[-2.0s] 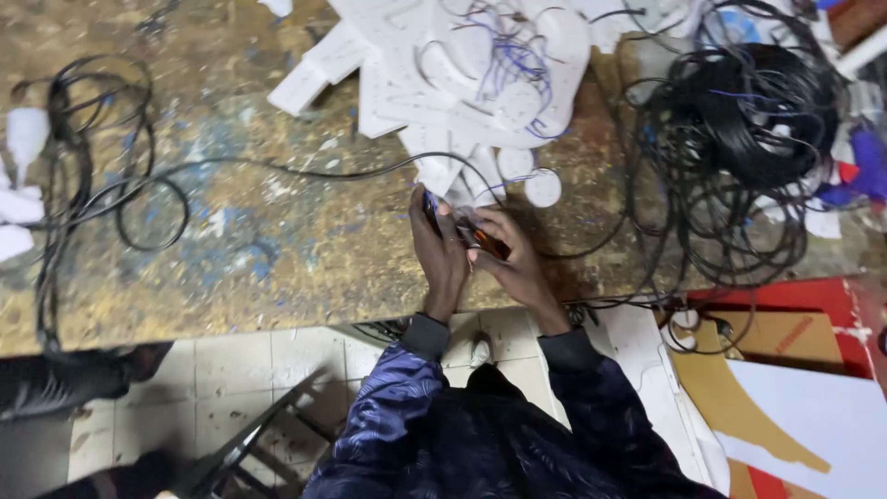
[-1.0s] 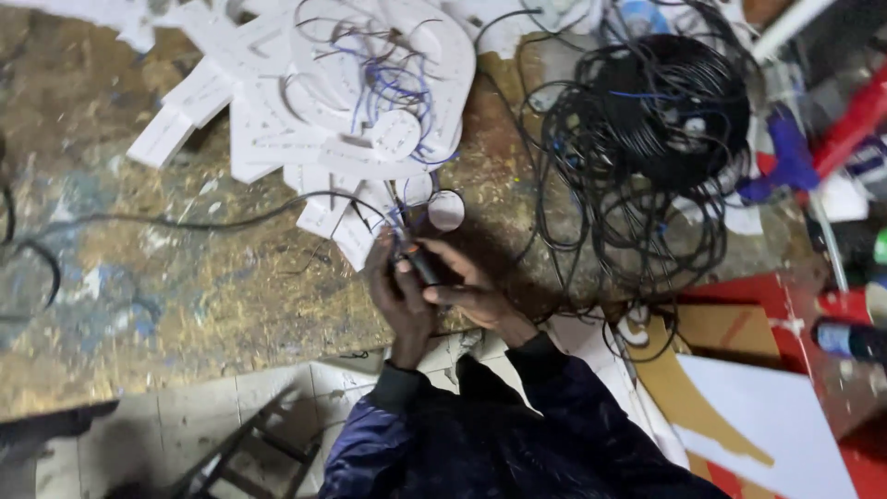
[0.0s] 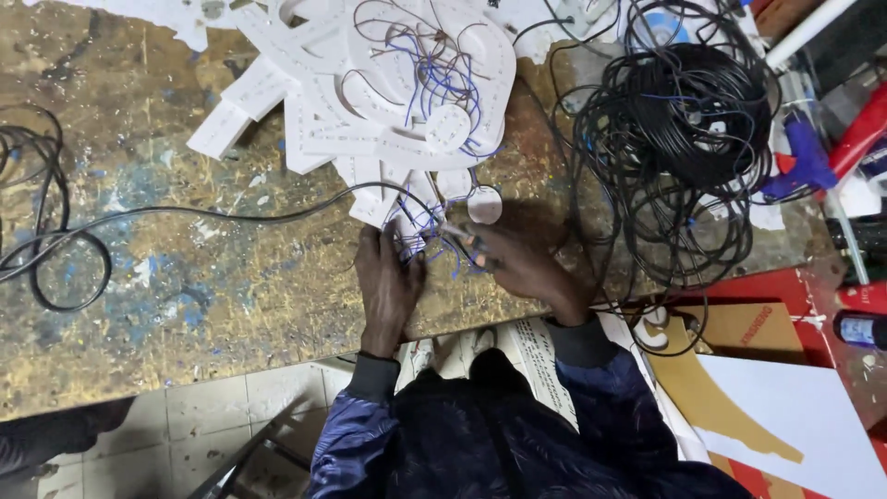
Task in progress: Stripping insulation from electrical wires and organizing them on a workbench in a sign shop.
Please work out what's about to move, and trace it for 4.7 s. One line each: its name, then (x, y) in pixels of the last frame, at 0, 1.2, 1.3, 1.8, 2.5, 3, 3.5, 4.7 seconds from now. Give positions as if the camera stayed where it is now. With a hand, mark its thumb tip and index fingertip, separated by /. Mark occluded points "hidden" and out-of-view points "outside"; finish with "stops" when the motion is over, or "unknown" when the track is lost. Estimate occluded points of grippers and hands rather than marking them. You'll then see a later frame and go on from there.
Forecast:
orange and black pliers: (462, 243) (453, 143) (454, 151) (478, 194) (526, 230) (480, 245) (487, 256) (546, 231)
bunch of short blue and brown wires: (423, 236) (417, 150) (404, 162) (376, 175) (360, 180) stops
short blue wire: hidden (475, 251) (475, 251) (475, 251) (480, 244) (448, 247) (456, 257) (519, 246)
small white disc: (484, 205) hidden hidden (506, 190) (500, 197) stops
left hand: (419, 259)/(395, 220) (409, 152)/(413, 125) (397, 170)/(407, 147) (368, 190)/(349, 167) (461, 236)/(450, 200) (454, 256)/(446, 248) (450, 259)/(446, 250) (542, 242)/(543, 236)
right hand: (478, 266)/(461, 231) (449, 152)/(440, 124) (458, 172)/(452, 139) (480, 206)/(473, 178) (512, 234)/(516, 226) (456, 258)/(464, 229) (465, 259)/(473, 257) (538, 217)/(532, 211)

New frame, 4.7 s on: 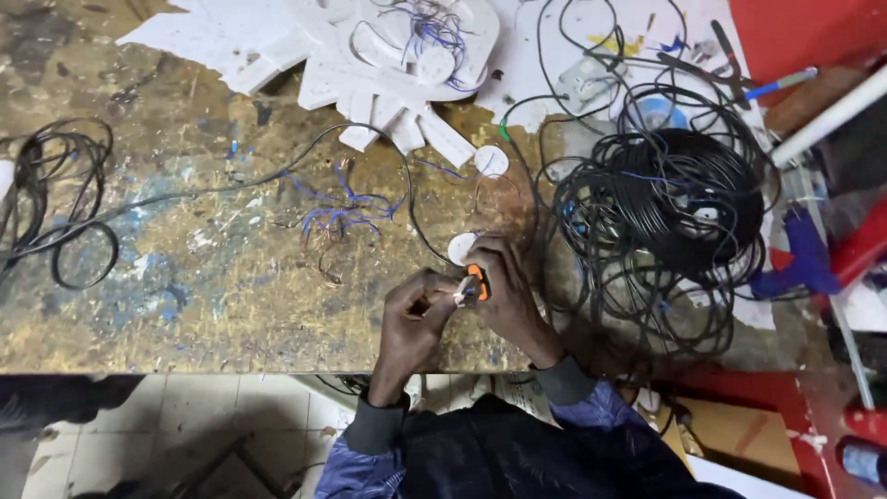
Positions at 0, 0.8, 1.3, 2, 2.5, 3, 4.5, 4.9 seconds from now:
orange and black pliers: (473, 284) (495, 263) (454, 290) (439, 249) (463, 270) (466, 236) (434, 224) (425, 217)
short blue wire: (452, 295) (454, 247) (447, 288) (397, 241) (387, 182) (426, 202) (408, 223) (385, 231)
left hand: (463, 294)/(462, 288) (462, 252)/(469, 247) (454, 244)/(462, 236) (405, 222)/(416, 232) (386, 193)/(389, 211) (411, 202)/(398, 218) (399, 204)/(406, 195) (404, 209)/(411, 207)
right hand: (468, 270)/(459, 263) (473, 284)/(477, 273) (432, 273)/(431, 242) (413, 259)/(417, 243) (459, 242)/(466, 243) (453, 251)/(471, 214) (417, 228)/(418, 219) (406, 219)/(407, 212)

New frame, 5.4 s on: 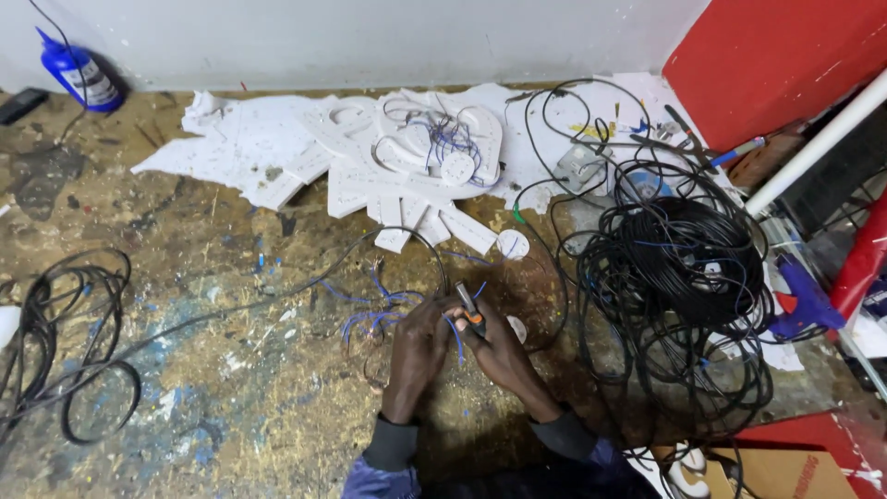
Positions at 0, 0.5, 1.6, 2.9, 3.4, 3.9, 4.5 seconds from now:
orange and black pliers: (473, 315) (462, 331) (528, 342) (491, 355) (494, 357) (482, 353) (489, 321)
bunch of short blue and brown wires: (371, 315) (371, 315) (371, 315) (371, 315) (395, 306) (384, 298) (414, 312)
short blue wire: (457, 330) (447, 320) (432, 352) (436, 381) stops
left hand: (454, 310)/(462, 306) (424, 302)/(439, 311) (408, 321)/(424, 331) (366, 356)/(363, 347) (383, 332)/(389, 336) (431, 286)/(437, 279) (400, 272)/(400, 265)
right hand: (457, 321)/(451, 304) (444, 366)/(440, 337) (517, 341)/(508, 323) (477, 371)/(472, 336) (475, 372)/(476, 346) (467, 364)/(469, 348) (467, 322)/(469, 303)

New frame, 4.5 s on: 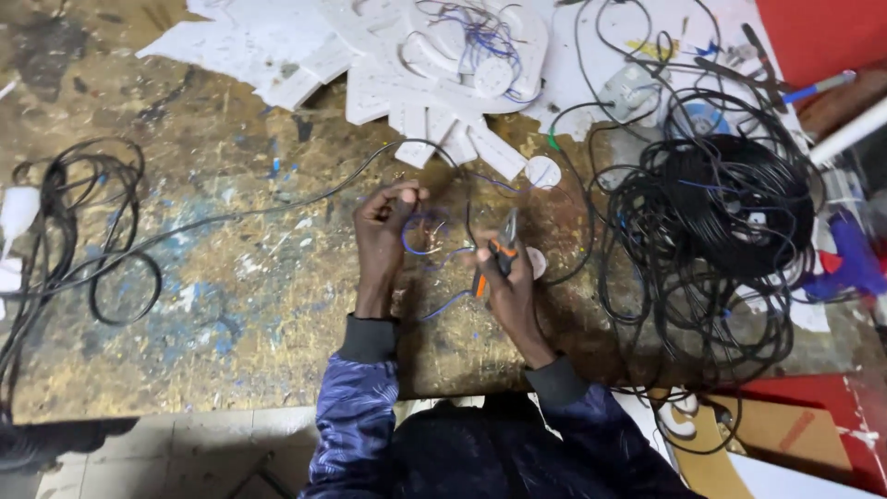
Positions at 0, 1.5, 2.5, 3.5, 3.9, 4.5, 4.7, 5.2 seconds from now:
orange and black pliers: (503, 252) (508, 249) (498, 293) (628, 333) (603, 298) (603, 295) (583, 272) (550, 240)
short blue wire: hidden (319, 221) (352, 243) (343, 256) stops
short brown wire: hidden hidden hidden (557, 203) (557, 203) (580, 210) (524, 239) (529, 242)
left hand: (415, 191)/(416, 184) (294, 216)/(306, 202) (361, 253)/(366, 247) (559, 294)/(565, 288) (571, 245)/(578, 236) (577, 225)/(580, 197) (520, 243)/(525, 237) (531, 250)/(534, 240)
right hand: (481, 252)/(485, 232) (486, 254)/(496, 240) (477, 294)/(496, 280) (610, 324)/(611, 315) (578, 294)/(586, 280) (579, 287)/(573, 280) (569, 269)/(551, 274) (529, 257)/(518, 239)

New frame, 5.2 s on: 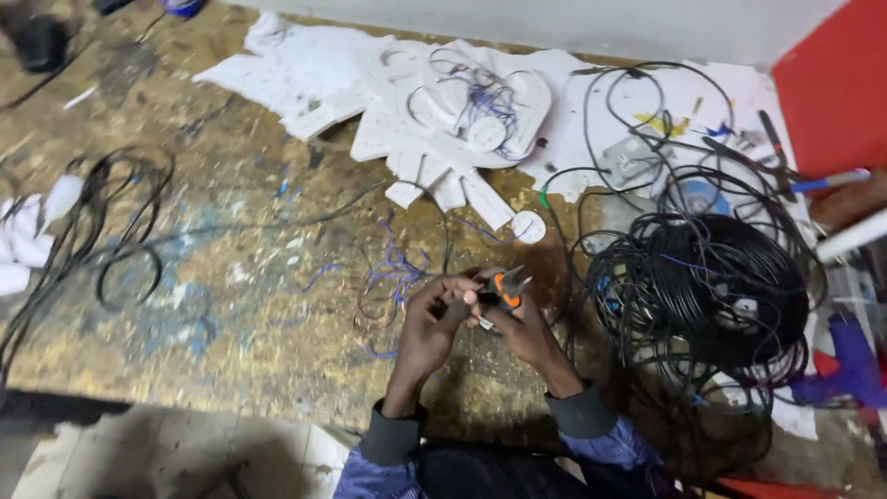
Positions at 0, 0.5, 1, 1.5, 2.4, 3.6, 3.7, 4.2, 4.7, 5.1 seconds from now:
orange and black pliers: (503, 288) (478, 280) (466, 256) (468, 268) (477, 324) (469, 311) (476, 308) (471, 274) (477, 282) (474, 281)
short brown wire: (468, 287) (463, 283) (441, 242) (438, 246) (411, 304) (398, 265) (425, 275) (474, 237) (480, 248) (442, 258)
left hand: (472, 294)/(478, 285) (463, 289)/(469, 280) (446, 250)/(452, 246) (446, 255)/(446, 251) (425, 312)/(447, 315) (391, 255)/(407, 258) (407, 264)/(424, 266) (426, 264)/(428, 276) (421, 255)/(425, 265) (422, 255)/(422, 271)
right hand: (479, 302)/(475, 283) (453, 280)/(460, 258) (442, 256)/(455, 243) (457, 274)/(466, 260) (452, 335)/(458, 319) (471, 295)/(452, 291) (465, 299)/(455, 290) (448, 291)/(443, 269) (460, 291)/(457, 280) (457, 287)/(454, 283)

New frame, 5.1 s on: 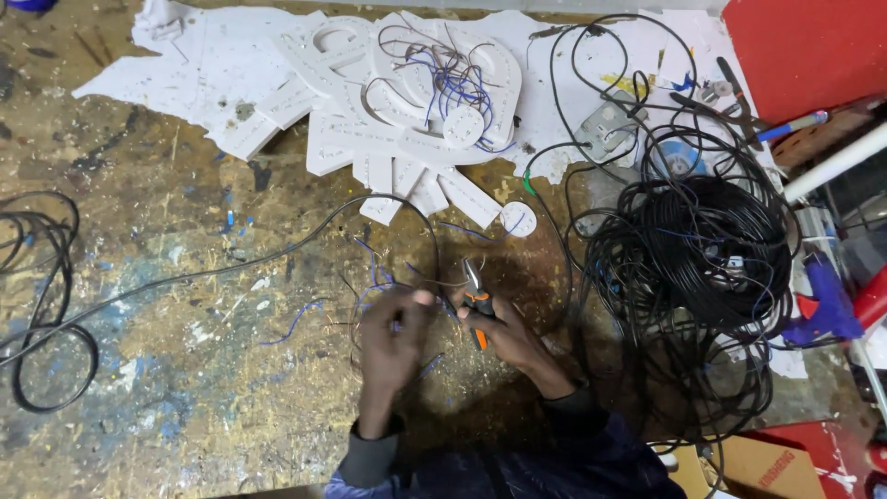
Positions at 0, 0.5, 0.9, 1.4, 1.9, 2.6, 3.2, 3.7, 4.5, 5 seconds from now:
orange and black pliers: (477, 298) (460, 316) (453, 285) (532, 298) (559, 300) (539, 317) (552, 316) (584, 330) (612, 364) (630, 379)
short brown wire: (439, 280) (439, 288) (450, 271) (381, 259) (452, 248) (450, 244) hidden hidden hidden hidden
short brown wire: hidden hidden hidden hidden hidden hidden (511, 244) (523, 224) (623, 402) (642, 415)
left hand: (427, 293)/(429, 310) (434, 291)/(446, 297) (422, 248)/(441, 265) (385, 265)/(398, 277) (458, 249)/(453, 255) (455, 248)/(445, 250) (501, 253)/(489, 247) (522, 218)/(517, 212) (610, 392)/(628, 385) (634, 409)/(641, 399)
right hand: (461, 309)/(454, 302) (431, 344)/(429, 328) (433, 293)/(429, 282) (522, 269)/(522, 277) (528, 317)/(541, 269) (522, 326)/(511, 291) (539, 306)/(533, 293) (585, 314)/(569, 295) (582, 381)/(576, 318) (593, 391)/(610, 337)

